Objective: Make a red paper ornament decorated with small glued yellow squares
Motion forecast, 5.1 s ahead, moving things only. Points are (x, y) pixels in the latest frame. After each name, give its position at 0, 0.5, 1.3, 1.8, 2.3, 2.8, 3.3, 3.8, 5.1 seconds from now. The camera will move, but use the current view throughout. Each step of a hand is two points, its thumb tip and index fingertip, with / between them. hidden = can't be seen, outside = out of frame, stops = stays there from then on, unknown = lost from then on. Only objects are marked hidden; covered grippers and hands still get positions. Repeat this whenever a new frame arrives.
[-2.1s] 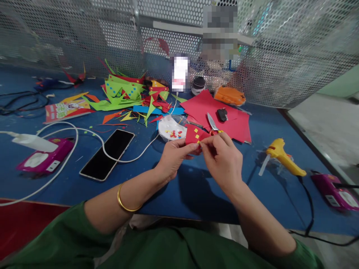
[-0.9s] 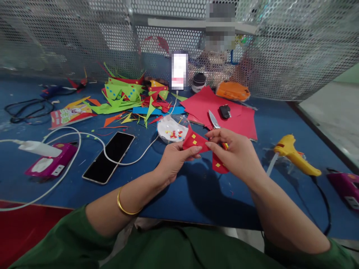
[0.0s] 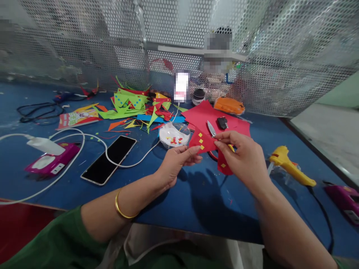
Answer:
red paper ornament with yellow squares: (211, 146) (210, 146) (216, 144) (203, 133) (199, 131) (187, 140) (178, 134) stops
left hand: (201, 145)/(200, 152) (203, 147)/(200, 153) (201, 146)/(199, 153) (192, 136)/(187, 137) (188, 133)/(185, 136) (197, 143)/(189, 142) (189, 135)/(183, 137) (193, 139)/(186, 141) (191, 137)/(183, 137)
right hand: (216, 143)/(214, 140) (215, 142)/(213, 141) (221, 138)/(220, 137) (245, 121)/(245, 118) (209, 138)/(212, 132) (198, 147)/(200, 141) (214, 139)/(214, 137) (203, 148)/(200, 149) (225, 132)/(218, 149)

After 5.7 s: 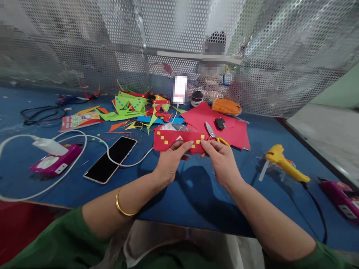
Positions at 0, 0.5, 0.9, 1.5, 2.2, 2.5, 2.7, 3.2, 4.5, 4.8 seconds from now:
red paper ornament with yellow squares: (179, 140) (176, 141) (178, 143) (177, 143) (177, 142) (174, 140) (173, 139) (176, 141) (196, 146) (197, 145)
left hand: (195, 142)/(190, 142) (193, 140)/(187, 147) (197, 143)/(193, 147) (194, 141)/(191, 147) (192, 138)/(186, 146) (189, 135)/(185, 142) (189, 135)/(185, 142) (193, 139)/(189, 143) (193, 141)/(191, 141) (195, 144)/(194, 144)
right hand: (201, 139)/(201, 152) (206, 142)/(205, 143) (203, 144)/(202, 149) (197, 148)/(196, 149) (209, 145)/(210, 151) (240, 127)/(236, 137) (223, 130)/(225, 134) (224, 133)/(221, 148) (202, 143)/(202, 142) (202, 142)/(204, 139)

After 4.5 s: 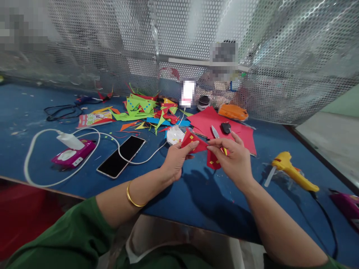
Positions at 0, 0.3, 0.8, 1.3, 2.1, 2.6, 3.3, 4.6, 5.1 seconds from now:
red paper ornament with yellow squares: (202, 147) (204, 146) (211, 151) (216, 146) (206, 145) (201, 141) (196, 144) (191, 141) (187, 137)
left hand: (200, 142)/(197, 142) (202, 145)/(200, 146) (206, 147)/(202, 148) (197, 139)/(197, 145) (202, 142)/(199, 149) (194, 134)/(191, 143) (203, 145)/(201, 152) (201, 144)/(197, 151) (199, 137)/(194, 147)
right hand: (208, 145)/(209, 144) (208, 144)/(210, 142) (221, 138)/(217, 137) (219, 140)/(218, 144) (204, 157)/(194, 155) (238, 127)/(230, 131) (208, 146)/(212, 153) (226, 136)/(221, 134) (193, 158)/(191, 155)

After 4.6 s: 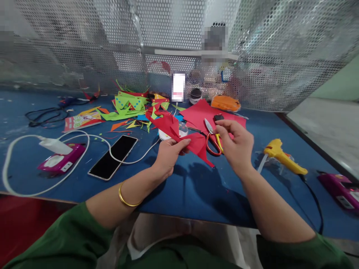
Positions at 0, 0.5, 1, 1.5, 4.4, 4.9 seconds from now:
red paper ornament with yellow squares: (182, 137) (177, 132) (147, 112) (182, 133) (133, 108) (132, 107)
left hand: (193, 139)/(189, 146) (189, 131)/(185, 142) (164, 111)/(160, 118) (192, 133)/(187, 139) (124, 107)/(129, 106) (113, 93)/(114, 93)
right hand: (216, 129)/(212, 127) (183, 154)/(183, 150) (215, 126)/(217, 140) (198, 125)/(198, 126) (215, 142)/(215, 138) (215, 147)/(216, 146)

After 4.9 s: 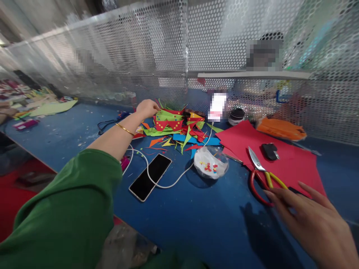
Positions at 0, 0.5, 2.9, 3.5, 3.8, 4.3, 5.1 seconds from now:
yellow paper scrap: hidden hidden hidden hidden (202, 126) (190, 107) (213, 168)
right hand: (273, 197)/(271, 193) (264, 197)/(258, 186) (255, 195)/(253, 194) (256, 194)/(253, 194) (254, 194)/(252, 194) (254, 193)/(254, 194) (267, 186)/(266, 180)

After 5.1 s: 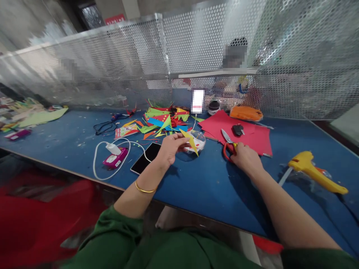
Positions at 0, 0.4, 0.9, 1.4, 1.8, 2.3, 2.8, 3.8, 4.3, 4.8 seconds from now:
red and yellow handled scissors: (230, 143) (244, 136) (225, 150) (239, 143) (226, 153) (231, 151) (226, 159) (201, 142) (195, 128) (208, 139)
yellow paper scrap: (191, 141) (204, 144) (210, 151) (220, 157) (211, 168) (207, 145) (204, 142) (186, 130) (173, 132) (198, 148)
left hand: (189, 139)/(188, 138) (204, 141)/(201, 142) (210, 149)/(208, 149) (216, 160)/(215, 158) (218, 163)/(218, 164) (205, 147)/(205, 148) (202, 145)/(202, 146) (186, 132)/(186, 133) (177, 128)/(175, 126) (199, 148)/(201, 139)
right hand: (235, 154)/(234, 150) (232, 147)/(237, 138) (214, 160)/(218, 152) (226, 152)/(231, 144) (216, 161)/(221, 151) (221, 161)/(224, 151) (219, 170)/(218, 158) (190, 147)/(198, 151) (182, 130)/(190, 133) (199, 147)/(200, 138)

